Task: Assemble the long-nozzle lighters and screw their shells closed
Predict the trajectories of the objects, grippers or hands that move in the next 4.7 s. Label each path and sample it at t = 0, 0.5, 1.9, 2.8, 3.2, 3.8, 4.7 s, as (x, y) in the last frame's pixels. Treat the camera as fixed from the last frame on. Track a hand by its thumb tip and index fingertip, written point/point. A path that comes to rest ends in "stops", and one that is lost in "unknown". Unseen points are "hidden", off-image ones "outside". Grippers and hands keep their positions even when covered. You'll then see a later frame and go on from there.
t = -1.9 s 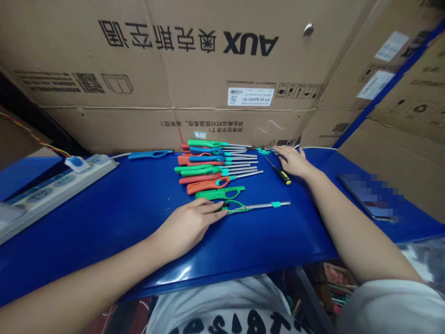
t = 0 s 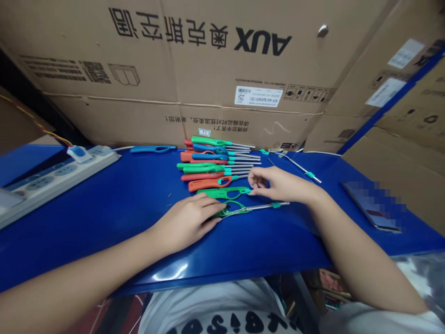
open green lighter shell with metal nozzle: (232, 209) (232, 209) (222, 216) stops
small teal plastic trigger: (248, 191) (251, 195) (225, 210) (227, 211) (228, 211) (225, 216) (224, 216)
left hand: (219, 218)/(228, 209) (219, 216)/(226, 208) (216, 222)/(220, 211) (219, 222)/(228, 206) (219, 222)/(228, 205) (223, 221)/(225, 211) (223, 219)/(223, 217)
right hand: (250, 194)/(254, 189) (256, 198)/(261, 201) (234, 213)/(240, 219) (234, 214)/(235, 216) (231, 215)/(229, 204) (230, 219)/(230, 211) (229, 224)/(228, 216)

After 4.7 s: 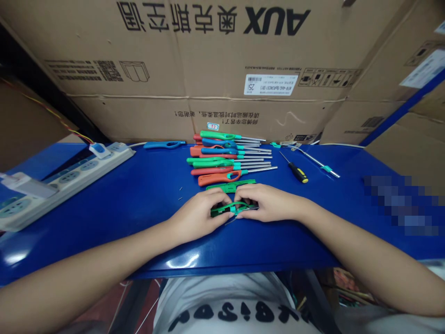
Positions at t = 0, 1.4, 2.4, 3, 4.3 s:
open green lighter shell with metal nozzle: (234, 208) (235, 200) (232, 201) stops
small teal plastic trigger: (234, 210) (233, 201) (229, 202) (227, 199) (231, 198)
left hand: (233, 212)/(232, 210) (227, 208)/(229, 203) (229, 203)/(228, 198) stops
right hand: (239, 218)/(238, 209) (236, 209)/(238, 202) (236, 214)/(233, 196) (235, 207)/(228, 194) (236, 203)/(239, 199)

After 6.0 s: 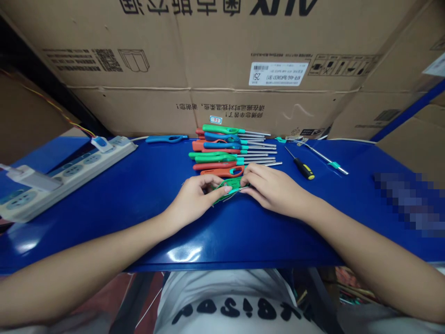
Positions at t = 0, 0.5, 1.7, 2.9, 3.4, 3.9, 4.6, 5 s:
open green lighter shell with metal nozzle: (229, 190) (230, 186) (234, 203) stops
small teal plastic trigger: (227, 186) (230, 186) (232, 202) (235, 198) stops
left hand: (232, 190)/(226, 190) (232, 187)/(227, 187) (234, 213)/(232, 196) (227, 207)/(234, 197) (226, 206)/(230, 206) stops
right hand: (242, 190)/(243, 187) (243, 190)/(243, 188) (254, 200)/(256, 197) (253, 203)/(264, 200) (254, 205)/(254, 200) (244, 203)/(247, 204) (245, 203)/(249, 206) (245, 200)/(246, 203)

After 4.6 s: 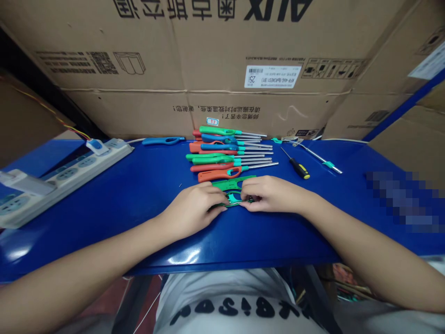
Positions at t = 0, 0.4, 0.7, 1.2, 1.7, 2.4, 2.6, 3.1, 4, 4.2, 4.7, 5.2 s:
open green lighter shell with metal nozzle: (234, 201) (233, 202) (233, 201) (234, 202) (239, 198) (233, 200) (233, 200) (235, 201) (235, 202) (239, 201) (244, 205) (244, 205)
right hand: (243, 204)/(246, 206) (242, 200)/(243, 203) (243, 200)/(242, 205) (243, 207)/(245, 207) (245, 203)/(245, 205) (238, 206)/(235, 205) (238, 203)/(237, 204) (239, 200)/(241, 196) (255, 206)/(246, 202) (287, 138)/(280, 135) (300, 148)/(297, 139) (294, 150)/(293, 142)

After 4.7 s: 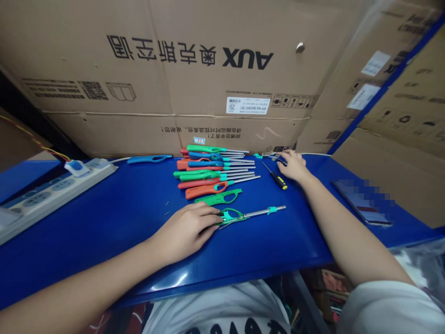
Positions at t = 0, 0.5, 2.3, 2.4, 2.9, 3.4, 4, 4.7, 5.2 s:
clear lighter fuel tank with valve: hidden hidden hidden hidden (280, 154) (222, 185) (212, 198) stops
left hand: (218, 225)/(225, 224) (217, 225)/(226, 223) (215, 223)/(223, 214) (215, 223)/(222, 214) (215, 223)/(223, 214) (220, 203)/(224, 195) (216, 195)/(214, 197) (217, 201)/(214, 198) (217, 201)/(219, 199)
right hand: (278, 162)/(275, 155) (274, 164)/(272, 157) (279, 166)/(279, 161) (278, 165)/(278, 163) (276, 155)/(275, 154) (232, 184)/(229, 181) (224, 218)/(212, 207) (220, 216)/(222, 216) (218, 211)/(219, 211)

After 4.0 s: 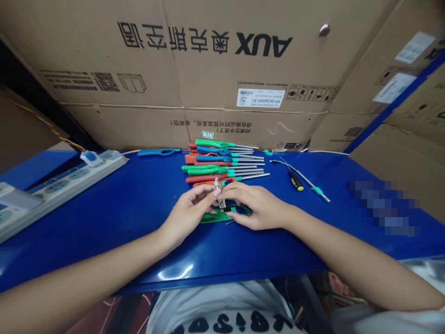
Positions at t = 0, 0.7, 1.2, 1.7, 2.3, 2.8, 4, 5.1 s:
left hand: (224, 191)/(222, 192) (225, 197)/(221, 194) (225, 197)/(227, 195) (225, 199)/(228, 195) (226, 201)/(226, 196) (226, 201)/(227, 197) (224, 202)/(230, 200) (229, 203)/(227, 198)
right hand: (231, 215)/(220, 203) (227, 213)/(230, 212) (226, 207)/(226, 207) (228, 206)/(231, 203) (230, 197)/(234, 199) (230, 198)/(234, 200) (232, 206)/(234, 206) (232, 201)/(231, 201)

